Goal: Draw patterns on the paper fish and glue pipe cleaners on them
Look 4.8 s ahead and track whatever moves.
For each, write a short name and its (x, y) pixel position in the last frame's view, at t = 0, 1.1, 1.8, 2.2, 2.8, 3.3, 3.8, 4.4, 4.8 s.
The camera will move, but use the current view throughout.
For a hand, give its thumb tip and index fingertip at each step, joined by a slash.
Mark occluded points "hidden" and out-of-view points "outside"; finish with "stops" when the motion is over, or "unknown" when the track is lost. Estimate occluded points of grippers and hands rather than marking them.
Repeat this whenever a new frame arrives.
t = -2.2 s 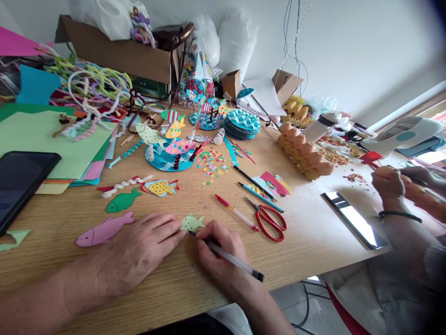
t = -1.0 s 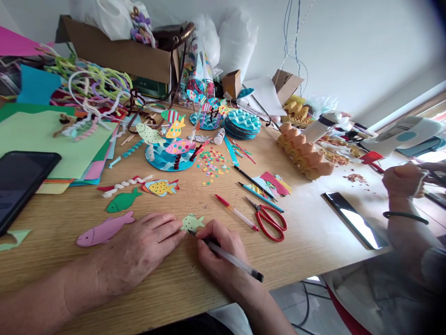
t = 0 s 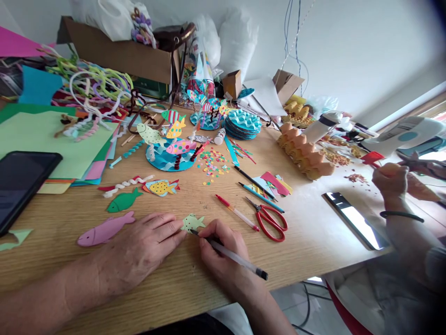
black pen with clear barrel: (229, 254) (245, 248) (249, 228) (276, 250) (228, 233) (226, 244) stops
left hand: (167, 238)/(185, 236) (165, 235)/(182, 236) (163, 231)/(183, 233) (163, 228)/(181, 232) (161, 231)/(181, 231) (159, 233)/(182, 232) (157, 231)/(183, 232) (163, 239)/(188, 235) (161, 236)/(187, 235)
right hand: (205, 239)/(202, 244) (220, 229)/(216, 236) (247, 225)/(234, 218) (251, 229)/(239, 219) (202, 227)/(205, 226) (204, 231)/(200, 233) stops

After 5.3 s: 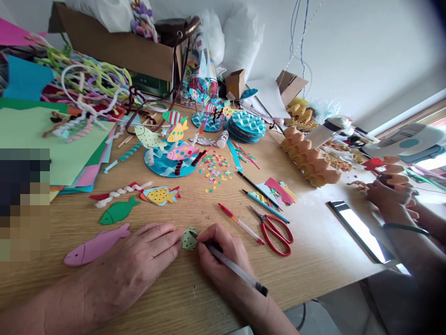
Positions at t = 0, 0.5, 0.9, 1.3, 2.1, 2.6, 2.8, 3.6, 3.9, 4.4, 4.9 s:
left hand: (161, 252)/(189, 248) (155, 247)/(182, 247) (159, 249)/(185, 247) (155, 247)/(183, 247) (160, 246)/(183, 247) (161, 252)/(189, 247) (162, 250)/(188, 248) (155, 247)/(183, 247) (162, 251)/(188, 248) (160, 250)/(185, 249) (153, 248)/(183, 247)

